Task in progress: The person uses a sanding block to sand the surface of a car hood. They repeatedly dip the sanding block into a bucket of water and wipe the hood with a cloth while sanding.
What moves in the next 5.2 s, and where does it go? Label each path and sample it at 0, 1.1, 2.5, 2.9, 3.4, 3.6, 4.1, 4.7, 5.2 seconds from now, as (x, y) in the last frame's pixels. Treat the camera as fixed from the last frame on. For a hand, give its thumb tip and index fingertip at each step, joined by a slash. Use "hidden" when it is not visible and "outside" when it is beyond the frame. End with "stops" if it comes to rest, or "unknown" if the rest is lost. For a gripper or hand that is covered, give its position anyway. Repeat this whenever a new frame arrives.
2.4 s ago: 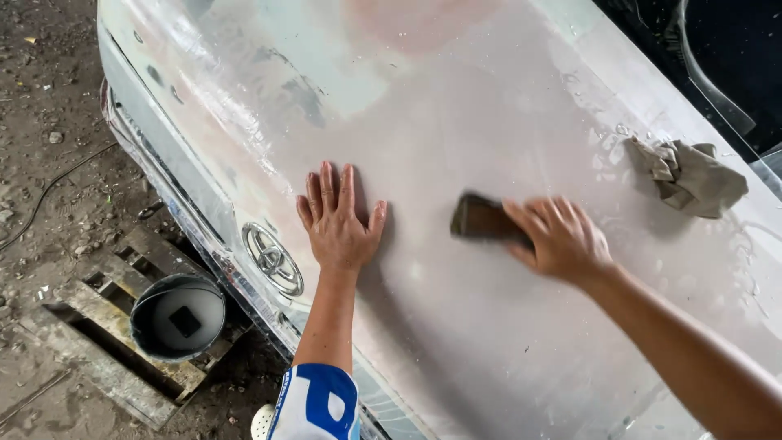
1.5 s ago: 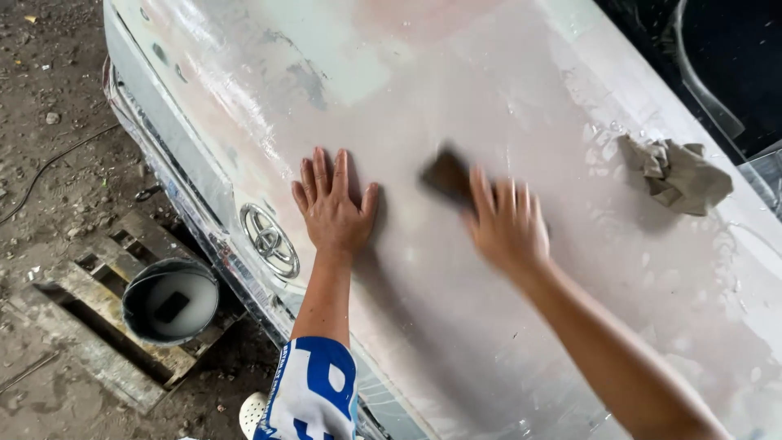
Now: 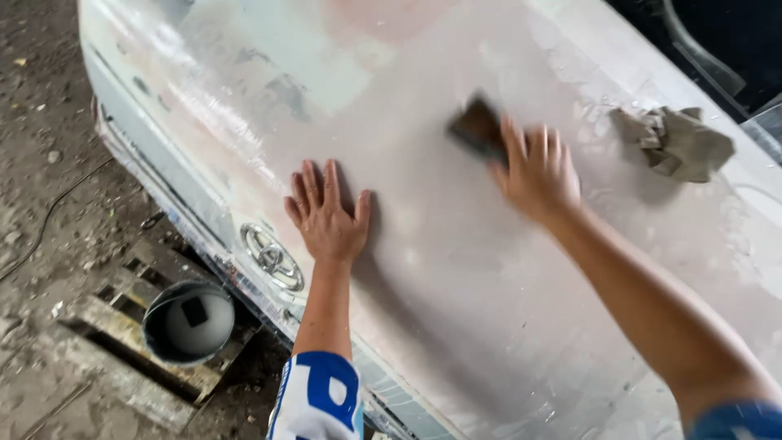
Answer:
dark brown sanding block: (496, 143) (528, 193) (540, 111) (525, 37) (472, 54) (469, 214) (467, 204) (500, 289) (467, 208)
right hand: (494, 172)/(512, 125) (519, 205)/(539, 155) (530, 136)/(558, 92) (513, 69)/(539, 32) (465, 98)/(485, 53) (472, 237)/(477, 190) (476, 228)/(479, 185) (504, 301)/(499, 263) (474, 242)/(475, 195)

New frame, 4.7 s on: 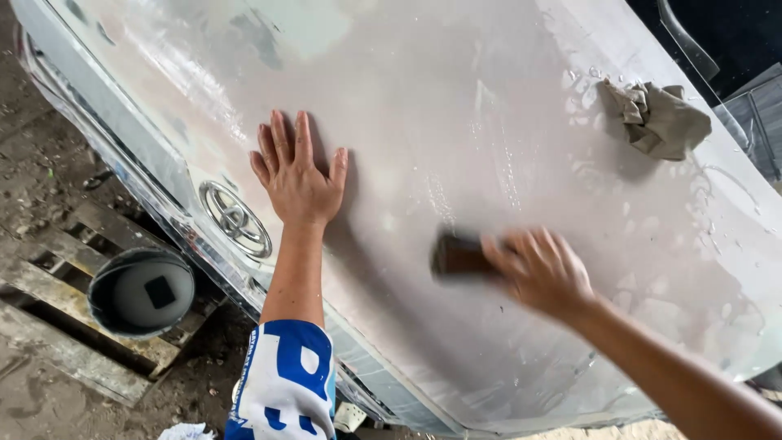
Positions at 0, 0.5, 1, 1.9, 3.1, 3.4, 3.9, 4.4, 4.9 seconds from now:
dark brown sanding block: (484, 258) (454, 173) (499, 87) (515, 237) (544, 99) (537, 300) (511, 310) (506, 316) (505, 318)
left hand: (343, 148)/(298, 111) (342, 153)/(299, 115) (338, 155)/(298, 118) (421, 238)/(376, 202) (416, 237)/(368, 204) (390, 227)/(330, 217) (378, 233)/(332, 218) (366, 239)/(334, 221) (351, 260)/(345, 236)
right hand: (487, 271)/(485, 231) (460, 209)/(463, 159) (490, 131)/(509, 83) (518, 248)/(522, 208) (537, 137)/(553, 90) (538, 298)/(529, 265) (509, 307)/(499, 281) (503, 312)/(484, 285) (501, 309)/(480, 288)

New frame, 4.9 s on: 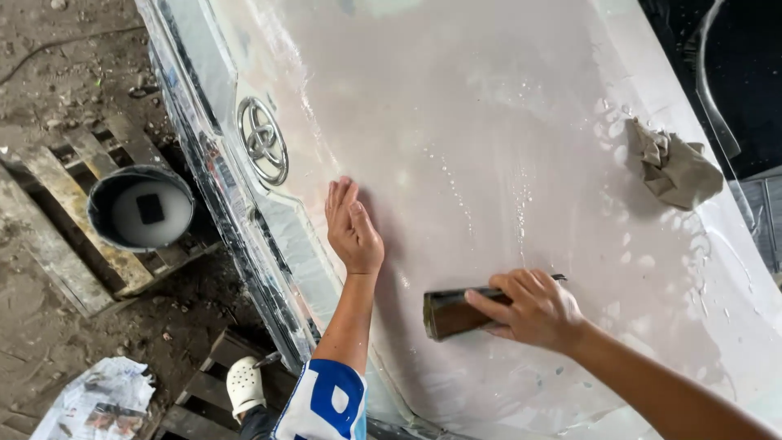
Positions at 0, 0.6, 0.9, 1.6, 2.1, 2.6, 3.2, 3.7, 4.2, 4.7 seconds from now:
dark brown sanding block: (480, 309) (528, 335) (604, 293) (598, 292) (534, 254) (472, 159) (496, 197) (510, 239) (523, 252) (545, 243)
left hand: (353, 202)/(355, 183) (413, 178)/(361, 141) (489, 206)/(442, 151) (481, 165)/(437, 118) (562, 267)/(520, 228) (487, 182)/(469, 143) (502, 208)/(497, 167) (516, 244)/(509, 207) (520, 252)/(530, 212) (542, 232)/(556, 192)
right hand: (478, 302)/(465, 271) (535, 349)/(534, 310) (587, 310)/(623, 281) (581, 311)/(620, 279) (568, 289)/(569, 266) (642, 262)/(673, 246) (656, 226)/(687, 207) (650, 225)/(715, 199) (647, 219)/(695, 197) (652, 226)/(711, 194)

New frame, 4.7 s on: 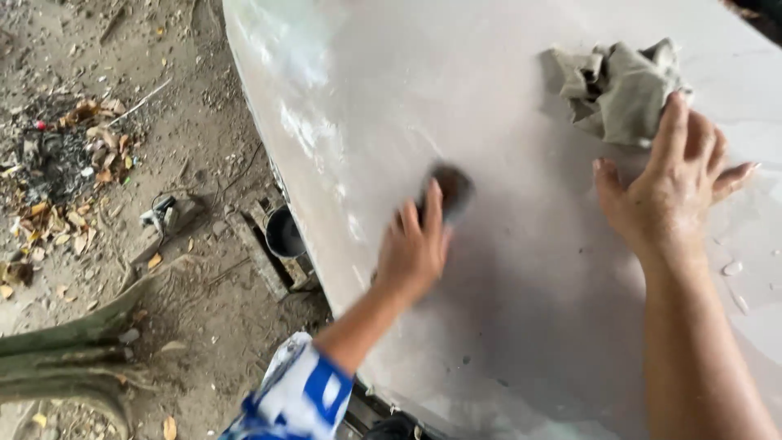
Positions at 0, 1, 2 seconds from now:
dark brown sanding block: (433, 215) (449, 227) (396, 176)
left hand: (439, 204)/(417, 162) (456, 233)/(440, 186) (406, 184)/(379, 144)
right hand: (605, 170)/(685, 103) (602, 167)/(673, 105) (607, 172)/(660, 129)

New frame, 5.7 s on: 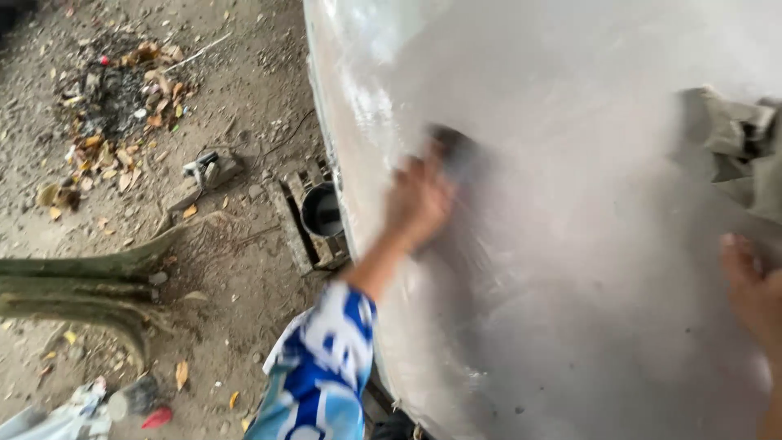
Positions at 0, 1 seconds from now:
dark brown sanding block: (437, 174) (398, 122)
left hand: (447, 185)/(428, 147) (426, 122)/(395, 90)
right hand: (729, 261)/(747, 256) (724, 232)/outside

